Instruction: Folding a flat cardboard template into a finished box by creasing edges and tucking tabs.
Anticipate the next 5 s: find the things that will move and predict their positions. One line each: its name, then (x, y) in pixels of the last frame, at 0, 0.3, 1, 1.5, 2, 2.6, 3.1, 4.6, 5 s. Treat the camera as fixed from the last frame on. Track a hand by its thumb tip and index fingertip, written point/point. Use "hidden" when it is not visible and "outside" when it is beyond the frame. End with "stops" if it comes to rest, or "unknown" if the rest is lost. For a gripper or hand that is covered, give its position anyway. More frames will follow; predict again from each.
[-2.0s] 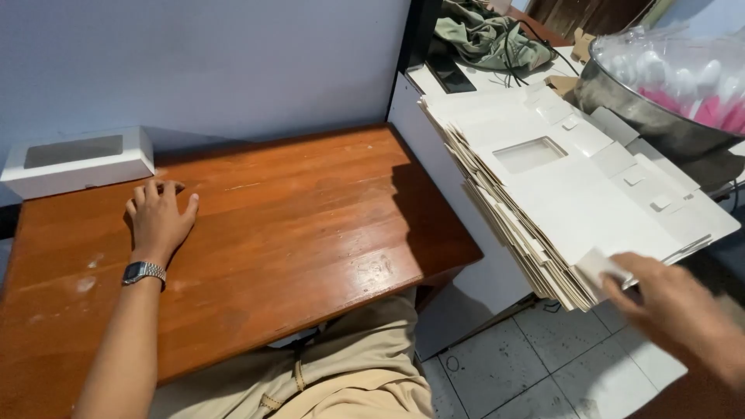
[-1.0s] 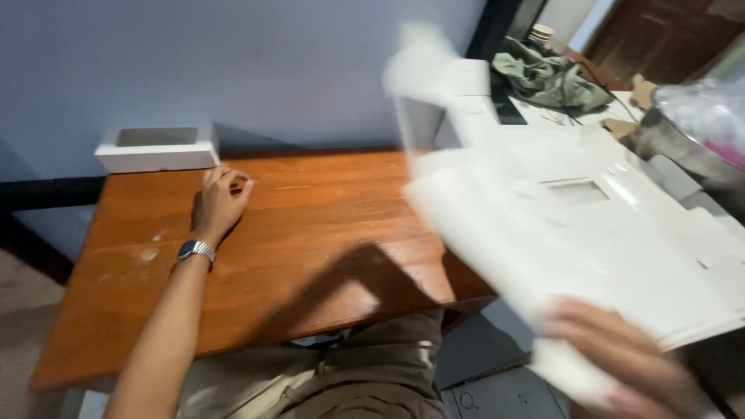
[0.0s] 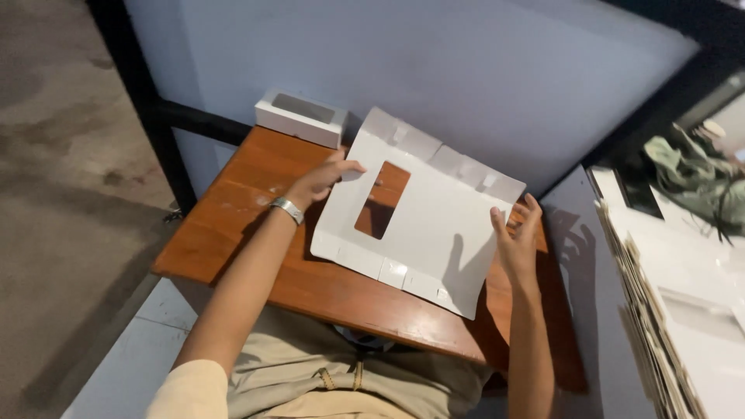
white cardboard box template with window: (419, 215) (396, 237) (447, 286) (461, 305) (479, 327) (484, 320) (481, 318) (453, 309) (448, 316)
left hand: (368, 170)/(366, 158) (359, 161)/(362, 157) (432, 188)/(430, 201) (500, 219)/(493, 228) (463, 258)/(462, 273) (483, 248)/(480, 270) (478, 250)/(480, 270) (458, 248)/(462, 244) (448, 239)/(448, 241)
right hand: (492, 211)/(528, 197) (468, 218)/(478, 210) (454, 202)/(466, 172) (523, 226)/(532, 206) (498, 259)/(518, 282) (514, 245)/(537, 273) (513, 234)/(531, 271) (476, 244)/(481, 231) (473, 243)/(482, 248)

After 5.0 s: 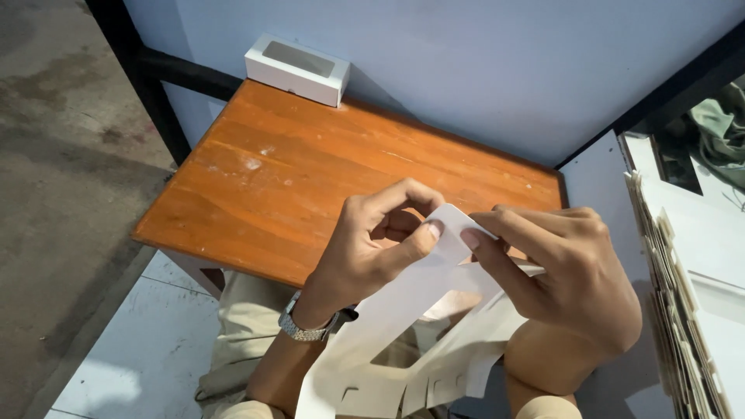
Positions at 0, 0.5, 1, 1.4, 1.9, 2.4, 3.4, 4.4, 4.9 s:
white cardboard box template with window: (433, 320) (450, 327) (430, 323) (430, 318) (434, 316) (435, 320) (429, 298) (442, 310) (442, 310)
left hand: (439, 227)/(440, 229) (442, 246)/(451, 246) (442, 234)/(442, 249) (440, 219)/(445, 237) (444, 216)/(438, 232) (462, 242)/(450, 236) (402, 231)/(409, 192) (433, 244)/(454, 199) (432, 241)/(455, 201)
right hand: (470, 233)/(481, 239) (498, 241)/(512, 264) (486, 238)/(518, 260) (487, 225)/(522, 253) (476, 225)/(502, 245) (475, 224)/(516, 246) (466, 234)/(463, 219) (489, 219)/(478, 207) (478, 225)/(483, 205)

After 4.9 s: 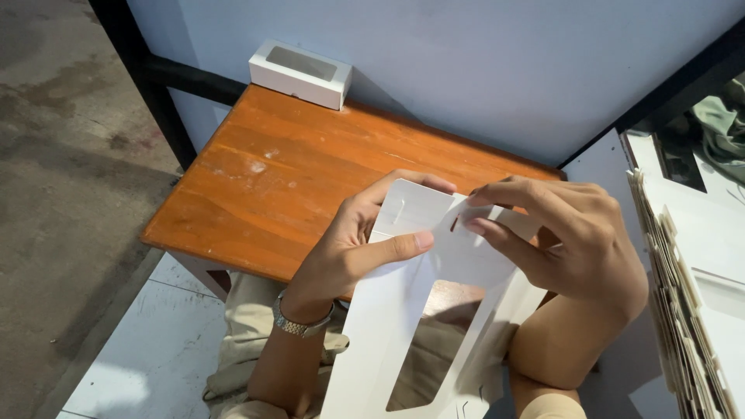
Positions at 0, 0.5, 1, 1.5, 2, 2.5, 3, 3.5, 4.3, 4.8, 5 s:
white cardboard box template with window: (440, 305) (439, 302) (434, 299) (430, 277) (428, 264) (424, 237) (433, 275) (407, 305) (412, 311) (414, 314) (423, 302)
left hand: (429, 236)/(451, 199) (428, 229)/(445, 213) (422, 223)/(441, 185) (369, 166)/(398, 184) (396, 216)/(378, 142) (369, 153)/(318, 108) (443, 227)/(428, 219) (422, 264)/(410, 268) (437, 228)/(426, 225) (418, 221)/(413, 224) (399, 216)/(429, 204)
right hand: (475, 222)/(480, 202) (479, 210)/(471, 201) (454, 246)/(451, 187) (481, 224)/(482, 171) (467, 227)/(463, 202) (486, 190)/(485, 185) (470, 220)/(481, 229) (462, 243)/(463, 255) (491, 211)/(482, 197) (541, 219)/(518, 202) (519, 218)/(495, 199)

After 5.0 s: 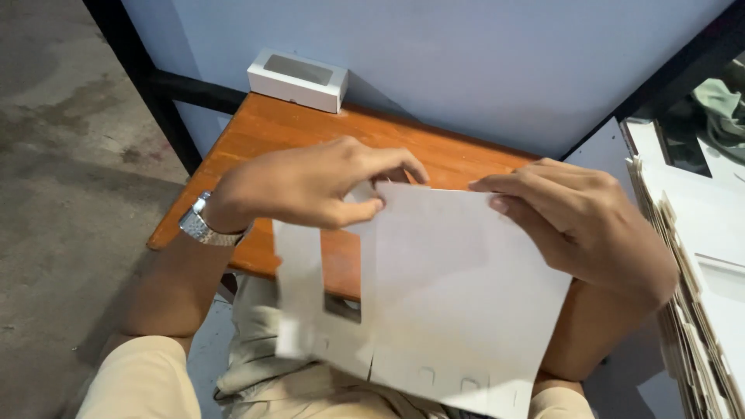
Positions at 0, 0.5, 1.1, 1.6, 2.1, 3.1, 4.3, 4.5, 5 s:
white cardboard box template with window: (413, 291) (413, 297) (413, 305) (413, 299) (410, 311) (423, 290) (429, 307) (432, 307) (438, 311)
left hand: (388, 208)/(418, 196) (440, 211)/(434, 234) (439, 215)/(421, 246) (433, 210)/(418, 242) (428, 230)/(410, 235) (425, 225)/(440, 212) (467, 196)/(430, 224) (469, 191)/(433, 224) (472, 198)/(451, 232)
right hand: (501, 205)/(479, 188) (493, 199)/(486, 190) (527, 199)/(522, 194) (529, 202)/(517, 189) (516, 203)/(504, 189) (497, 189)/(485, 187) (510, 180)/(499, 175) (525, 181)/(504, 171) (528, 181)/(508, 172)

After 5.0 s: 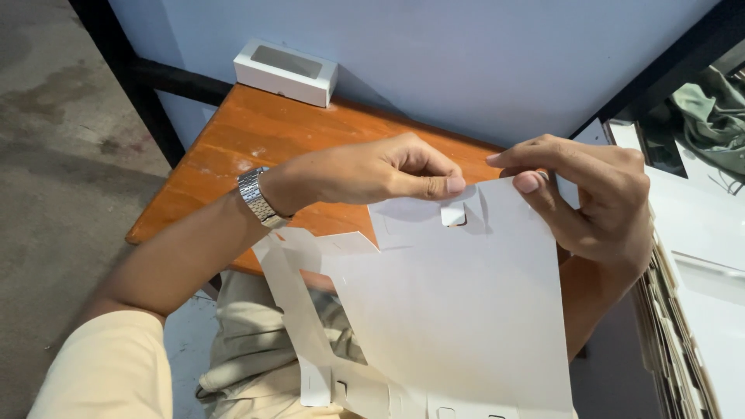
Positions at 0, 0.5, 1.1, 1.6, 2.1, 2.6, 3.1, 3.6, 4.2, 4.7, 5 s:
white cardboard box template with window: (428, 303) (404, 296) (396, 289) (395, 273) (412, 285) (399, 311) (408, 314) (386, 306) (383, 288) (401, 290) (384, 207)
left hand: (464, 190)/(443, 224) (433, 216)/(424, 203) (432, 205)/(426, 214) (450, 205)/(465, 185) (460, 197)/(454, 197) (449, 229)/(438, 225) (412, 247)/(399, 242) (419, 222)/(406, 225) (412, 207)/(403, 206) (415, 162)/(426, 176) (327, 55)/(329, 74)
right hand: (519, 174)/(499, 165) (491, 204)/(494, 187) (484, 188)/(487, 184) (477, 185)/(494, 189) (491, 175)/(508, 194) (473, 217)/(489, 232) (429, 223)/(437, 244) (436, 209)/(437, 230) (435, 193)/(446, 206) (454, 170)/(440, 184) (513, 214)/(473, 159)

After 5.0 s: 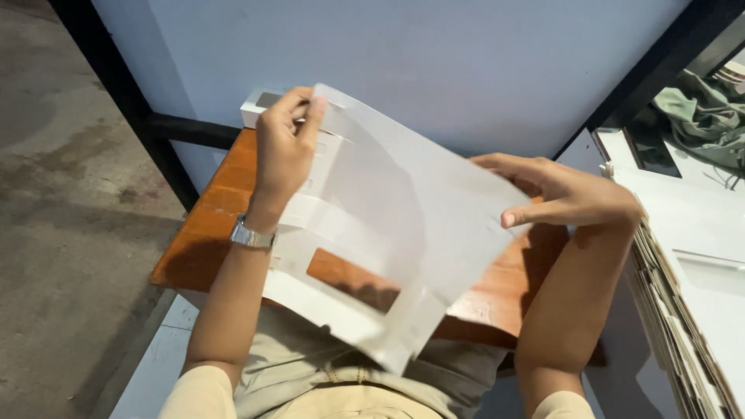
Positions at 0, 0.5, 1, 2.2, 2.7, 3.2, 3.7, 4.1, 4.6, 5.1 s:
white cardboard box template with window: (384, 227) (456, 225) (429, 274) (428, 273) (427, 274) (427, 272) (425, 272) (425, 271) (421, 270) (414, 269)
left hand: (323, 98)/(326, 114) (319, 163)/(367, 179) (388, 220)/(389, 204) (388, 207)/(402, 224) (386, 205)/(393, 230) (383, 202)/(387, 231) (380, 204)/(382, 236) (381, 204)/(378, 238) (395, 214)/(395, 228) (391, 218)/(398, 192)
right hand: (502, 223)/(462, 177) (503, 116)/(508, 109) (416, 211)/(415, 194) (413, 205)/(442, 218) (412, 206)/(438, 219) (410, 206)/(435, 216) (407, 204)/(435, 217) (408, 206)/(435, 217) (403, 209)/(406, 185) (434, 206)/(433, 196)

